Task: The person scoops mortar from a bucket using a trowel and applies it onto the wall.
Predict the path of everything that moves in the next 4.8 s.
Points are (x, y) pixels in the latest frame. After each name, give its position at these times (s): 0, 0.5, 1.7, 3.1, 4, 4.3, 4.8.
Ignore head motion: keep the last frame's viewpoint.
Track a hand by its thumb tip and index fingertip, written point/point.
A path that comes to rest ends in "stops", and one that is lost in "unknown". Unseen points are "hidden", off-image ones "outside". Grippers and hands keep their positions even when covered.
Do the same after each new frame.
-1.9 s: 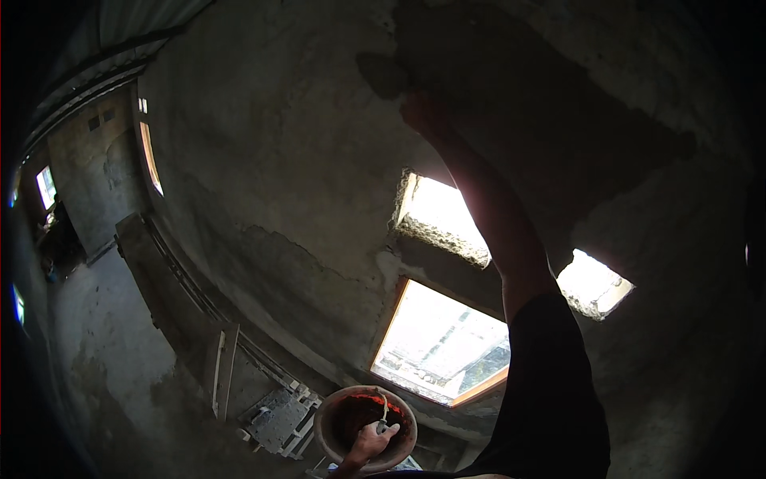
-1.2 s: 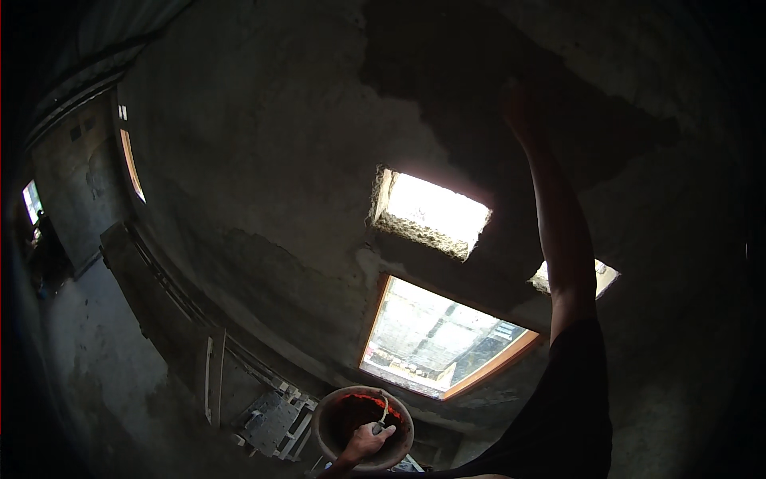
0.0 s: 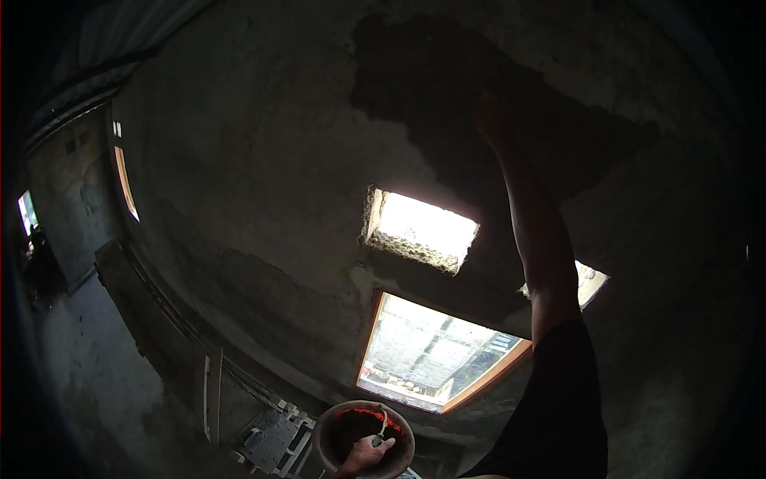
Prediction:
mortar-stained orange bucket: (364, 436) (376, 441) (421, 470) outside (399, 453) (363, 426) (325, 435)
pointed steel trowel: (481, 79) (476, 322) outside outside (477, 317) (465, 166) (434, 76)
left hand: (395, 439)/(387, 446) (413, 447)/(403, 447) (383, 457)/(374, 454) (404, 461)/(398, 457) (416, 434)/(413, 443) (393, 418)/(391, 427) (353, 412)/(349, 423)
right hand: (480, 104)/(486, 102) (476, 368)/(485, 360) outside outside (471, 369)/(463, 371) (468, 200)/(460, 216) (430, 107)/(450, 91)

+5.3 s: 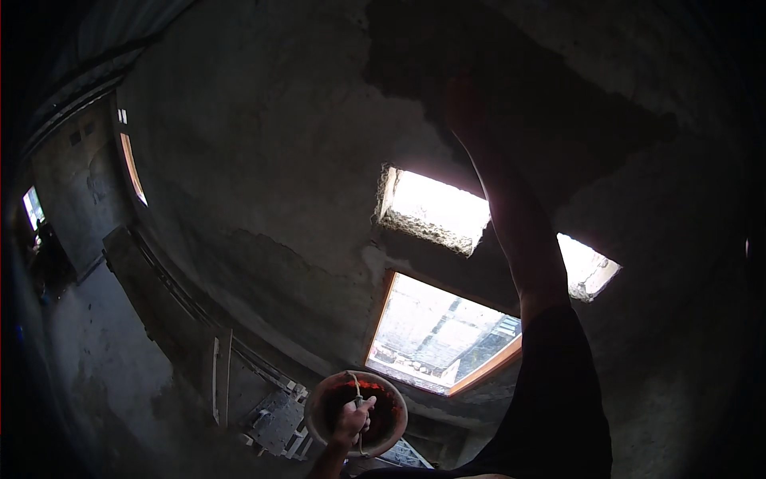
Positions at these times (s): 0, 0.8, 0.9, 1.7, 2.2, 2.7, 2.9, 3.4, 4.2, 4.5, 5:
pointed steel trowel: (455, 60) (470, 63) (471, 52) (457, 47) (420, 78) (463, 51) (470, 65) (462, 35) (436, 69) (441, 37) (446, 28)
right hand: (442, 95)/(449, 87) (458, 93)/(471, 78) (458, 76)/(472, 61) (469, 65)/(476, 62) (436, 98)/(440, 95) (467, 73)/(472, 75) (471, 85)/(477, 87) (458, 64)/(458, 62) (448, 87)/(450, 84) (447, 63)/(451, 62) (446, 53)/(451, 53)

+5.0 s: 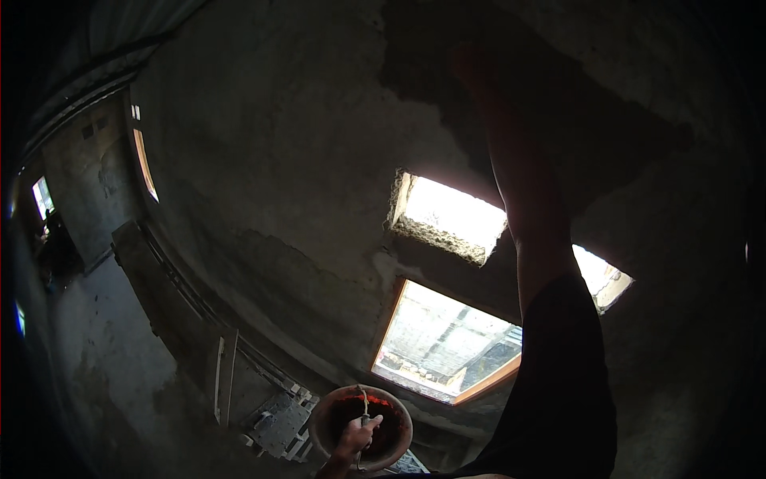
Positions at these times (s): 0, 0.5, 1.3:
pointed steel trowel: (452, 32) (452, 32) (438, 86)
right hand: (452, 57)/(457, 57) (458, 57)/(462, 57) (448, 111)/(448, 106)

